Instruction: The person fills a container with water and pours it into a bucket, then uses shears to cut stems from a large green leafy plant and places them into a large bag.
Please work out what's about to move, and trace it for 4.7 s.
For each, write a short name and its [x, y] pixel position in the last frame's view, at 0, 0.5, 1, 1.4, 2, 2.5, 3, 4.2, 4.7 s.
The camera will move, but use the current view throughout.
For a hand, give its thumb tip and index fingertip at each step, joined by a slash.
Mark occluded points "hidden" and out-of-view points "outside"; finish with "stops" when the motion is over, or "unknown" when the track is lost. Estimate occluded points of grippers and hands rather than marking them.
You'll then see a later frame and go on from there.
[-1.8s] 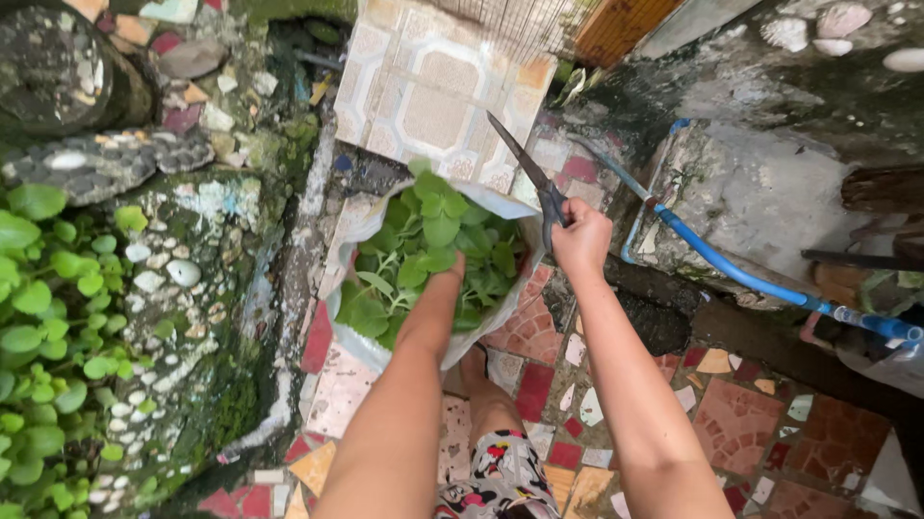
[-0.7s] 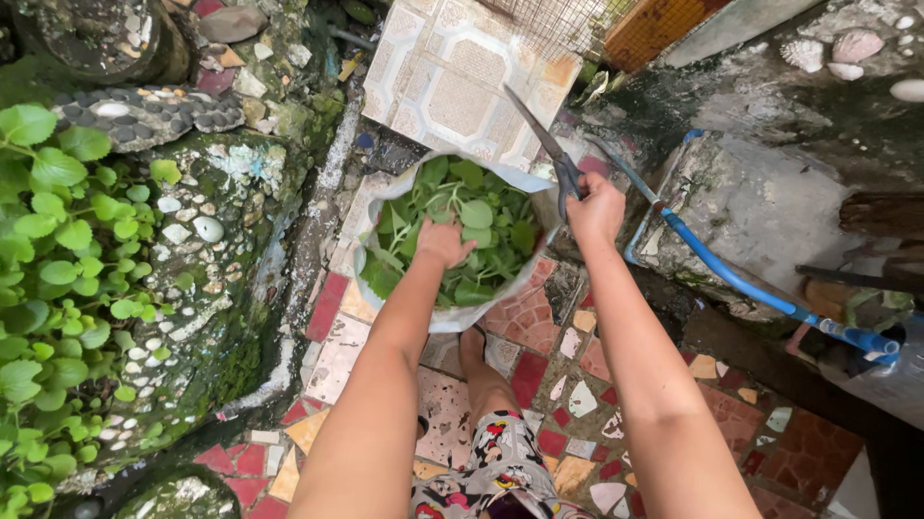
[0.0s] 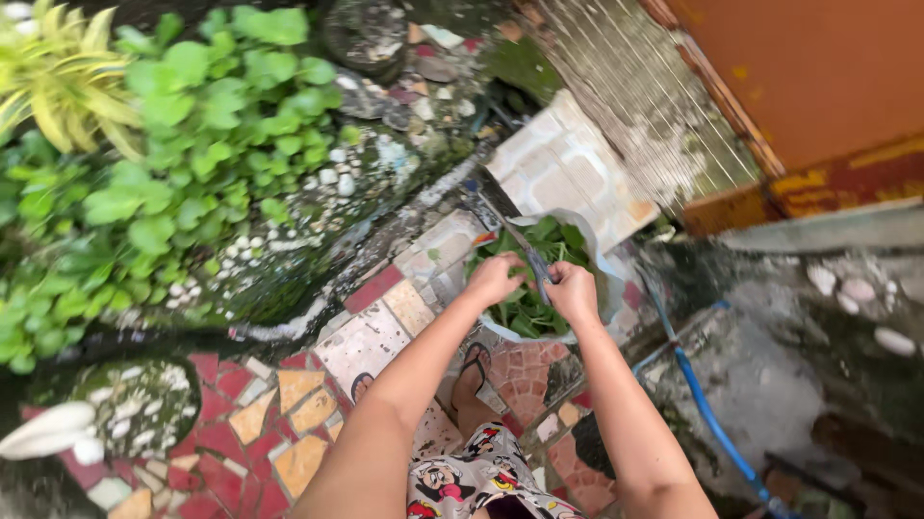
black-handled metal shears: [534, 259] [433, 257] [550, 261] [604, 284] [620, 251] [570, 227] [430, 257] [166, 326] [154, 331]
large white plastic bag: [546, 278] [546, 278] [526, 296] [529, 299] [568, 239] [571, 238] [547, 225] stops
bunch of cut green leafy stems: [534, 274] [534, 274] [516, 294] [521, 300] [574, 231] [576, 215] [564, 231] hidden hidden
small green leaf: [515, 271] [428, 254] stops
left hand: [522, 277]/[521, 265] [385, 290]/[383, 286] [460, 308]/[442, 311] [470, 315]/[474, 327] [529, 253]/[523, 259] [497, 257]/[492, 269] [354, 315]/[357, 322] [155, 418]/[161, 420] [140, 351]/[138, 348]
right hand: [535, 281]/[551, 276] [450, 287]/[461, 277] [538, 298]/[575, 290] [598, 319]/[627, 309] [614, 281]/[641, 278] [566, 259]/[593, 252] [445, 279]/[455, 272] [182, 334]/[193, 334] [166, 335]/[170, 340]

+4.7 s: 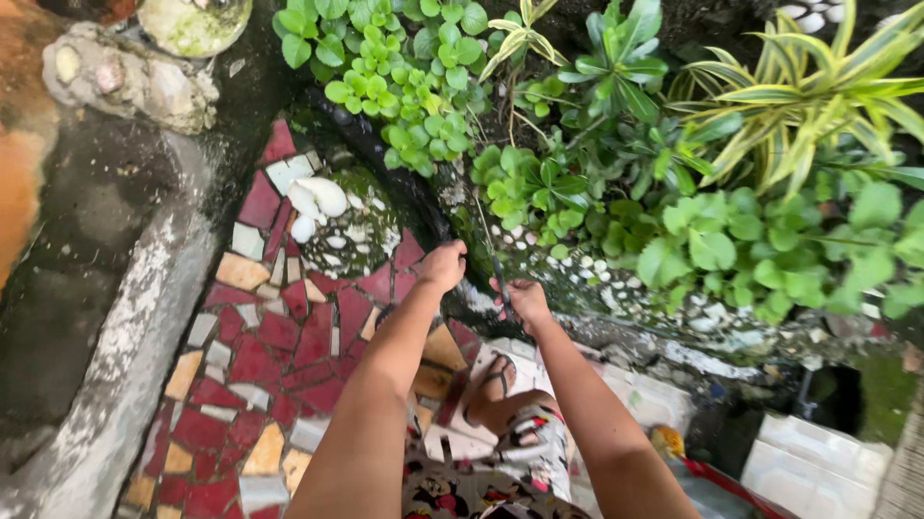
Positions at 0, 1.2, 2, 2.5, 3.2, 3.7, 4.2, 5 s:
black-handled metal shears: [495, 265] [460, 196] [456, 172] [451, 169] [432, 190] [439, 147] [442, 144] [430, 181]
left hand: [462, 257]/[460, 250] [419, 145]/[423, 144] [420, 142]/[423, 132] [424, 145]/[424, 147] [405, 141]/[411, 133] [409, 130]/[413, 123] [405, 132]/[411, 125] [396, 124]/[409, 106]
right hand: [501, 281]/[494, 283] [467, 207]/[457, 220] [453, 178]/[452, 199] [446, 171]/[447, 192] [439, 196]/[435, 215] [437, 142]/[437, 166] [432, 151]/[442, 169] [437, 188]/[429, 209]

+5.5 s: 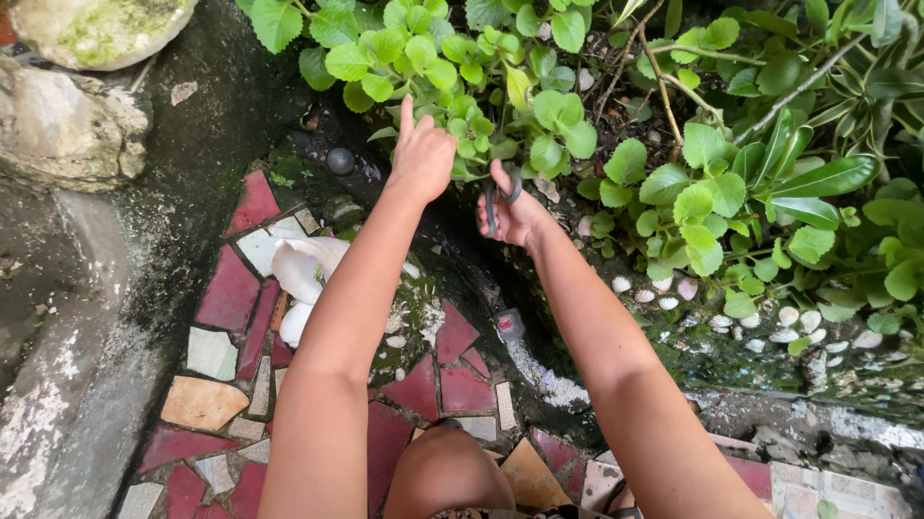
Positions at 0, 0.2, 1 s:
green leafy sprig: [456, 141] [455, 145] [410, 141]
left hand: [441, 149]/[450, 151] [435, 155]/[443, 157] [427, 149]/[442, 118]
right hand: [499, 164]/[488, 207] [480, 178]/[489, 206] [476, 192]/[485, 223]

